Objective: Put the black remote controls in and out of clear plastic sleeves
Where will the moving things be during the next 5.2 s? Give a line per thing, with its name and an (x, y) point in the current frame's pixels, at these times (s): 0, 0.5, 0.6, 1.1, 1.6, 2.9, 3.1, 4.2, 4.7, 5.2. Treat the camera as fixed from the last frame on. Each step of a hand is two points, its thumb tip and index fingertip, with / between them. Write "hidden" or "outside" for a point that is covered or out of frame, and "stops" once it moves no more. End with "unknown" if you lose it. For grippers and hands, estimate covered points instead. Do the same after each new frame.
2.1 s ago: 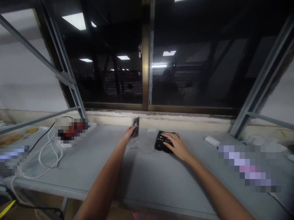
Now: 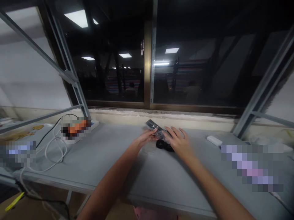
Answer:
black remote control: (157, 129) (158, 129) (157, 130) (158, 130) (163, 129) (186, 138) (186, 141) stops
clear plastic sleeve: (157, 130) (158, 131) (157, 131) (156, 129) hidden (149, 142) stops
left hand: (157, 130)/(159, 132) (153, 126)/(155, 130) stops
right hand: (169, 138)/(163, 133) (166, 142)/(160, 139) (166, 142)/(161, 139) (167, 139)/(161, 135) (172, 135)/(169, 130) (187, 147)/(186, 142) (189, 151)/(186, 142) unknown

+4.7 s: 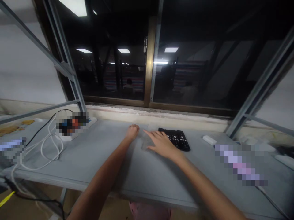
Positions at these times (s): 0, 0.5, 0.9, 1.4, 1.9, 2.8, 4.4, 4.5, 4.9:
black remote control: (183, 141) (183, 141) (183, 141) (183, 141) (183, 141) (191, 137) (166, 138) (166, 138) (163, 140)
clear plastic sleeve: (147, 139) (147, 139) (151, 138) (155, 123) (154, 125) (137, 123) (138, 124) stops
left hand: (138, 129)/(139, 130) (137, 130)/(139, 130) (138, 123)/(140, 122) (149, 117)/(164, 122) (151, 120)/(158, 122) (140, 119)/(141, 122) (145, 121)/(146, 120) (147, 122)/(147, 120) (145, 121)/(148, 121)
right hand: (147, 147)/(143, 132) (154, 146)/(149, 145) (160, 139)/(159, 143) (164, 133)/(164, 136) (164, 137)/(159, 134) (189, 139)/(188, 135) (168, 144)/(164, 136) (167, 144)/(163, 136) (164, 147)/(159, 139)

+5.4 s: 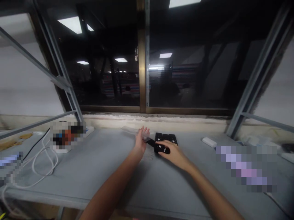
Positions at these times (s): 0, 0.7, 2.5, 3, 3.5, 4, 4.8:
black remote control: (158, 146) (158, 144) (160, 141) (148, 144) (153, 138) (157, 139) (156, 139)
clear plastic sleeve: (135, 133) (139, 128) (147, 119) (135, 127) (147, 131) (155, 137) (157, 141)
left hand: (145, 128)/(143, 127) (155, 132)/(150, 127) (160, 129)/(156, 128) (142, 127)/(146, 125) (147, 126)/(156, 128) (156, 134)/(166, 135) (156, 139)/(155, 141)
right hand: (160, 151)/(155, 142) (159, 150)/(156, 137) (159, 147)/(160, 139) (156, 159)/(153, 139) (158, 149)/(155, 137) (162, 144)/(159, 138) (161, 146)/(157, 138)

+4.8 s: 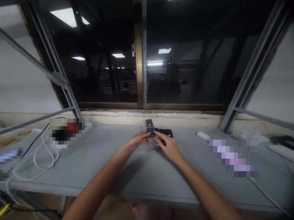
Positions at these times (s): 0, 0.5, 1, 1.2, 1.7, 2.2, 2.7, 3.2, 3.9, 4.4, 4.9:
black remote control: (152, 132) (115, 133) (113, 133) stops
black remote control: (170, 133) (170, 133) (170, 133) (170, 133) (170, 133) (170, 133) (166, 137) (167, 132) (146, 135) (147, 136) (143, 136)
clear plastic sleeve: (152, 134) (115, 135) (111, 135) stops
clear plastic sleeve: hidden (145, 140) (145, 140) (144, 140) (147, 122) (144, 126) (129, 127) (130, 128) (129, 129) (131, 126) (132, 125)
left hand: (152, 133)/(152, 135) (118, 137)/(117, 136) (112, 138)/(111, 134) (127, 132)/(125, 131) (141, 116)/(152, 122) (143, 123)/(152, 129) (132, 124)/(136, 126) (136, 128)/(137, 125) (132, 125)/(134, 123) (135, 125)/(135, 123) (138, 124)/(142, 124)
right hand: (157, 140)/(154, 132) (147, 152)/(144, 144) (148, 148)/(146, 150) (148, 146)/(148, 148) (152, 133)/(151, 134) (152, 136)/(149, 136) (166, 136)/(168, 131) (168, 136)/(168, 131) (154, 143)/(149, 134) (151, 144)/(148, 135) (147, 155)/(143, 131)

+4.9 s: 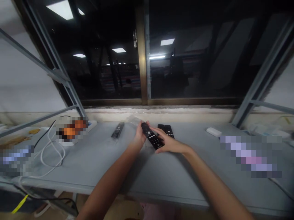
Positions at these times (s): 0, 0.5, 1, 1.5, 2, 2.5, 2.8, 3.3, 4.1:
black remote control: (152, 136) (151, 135) (151, 126) (153, 124) (157, 126) (151, 127) (131, 126) (122, 130) (121, 130)
clear plastic sleeve: (136, 122) (137, 122) (148, 121) (152, 121) (156, 125) (151, 130) (130, 128) (122, 132) (120, 132)
clear plastic sleeve: hidden hidden hidden hidden hidden hidden (149, 138) (150, 138) (153, 121)
left hand: (143, 121)/(147, 121) (141, 120)/(145, 119) (152, 122)/(157, 121) (155, 123)/(159, 122) (164, 128)/(163, 132) (152, 131)/(150, 134) (131, 128)/(133, 130) (121, 137)/(121, 138) (155, 120)/(162, 124)
right hand: (154, 153)/(149, 128) (155, 151)/(149, 129) (156, 136)/(151, 129) (156, 137)/(154, 128) (163, 130)/(163, 135) (157, 137)/(151, 135) (147, 148)/(145, 140) (153, 145)/(152, 147) (164, 133)/(160, 132)

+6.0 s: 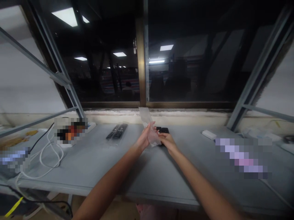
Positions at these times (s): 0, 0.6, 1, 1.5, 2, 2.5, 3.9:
black remote control: (166, 131) (166, 131) (166, 131) (166, 133) (169, 135) (159, 139) (150, 129)
clear plastic sleeve: (149, 126) (149, 126) (149, 126) (138, 124) (134, 128) (131, 127) (148, 126)
left hand: (150, 123)/(155, 122) (151, 123)/(154, 122) (151, 123)/(154, 122) (141, 122)/(143, 122) (136, 125)/(140, 126) (128, 123)/(135, 123) (155, 130)/(158, 132)
right hand: (155, 138)/(156, 137) (154, 137)/(154, 139) (154, 137)/(154, 139) (160, 137)/(160, 133) (169, 139)/(170, 134) (164, 141)/(156, 137) (155, 136)/(154, 131)

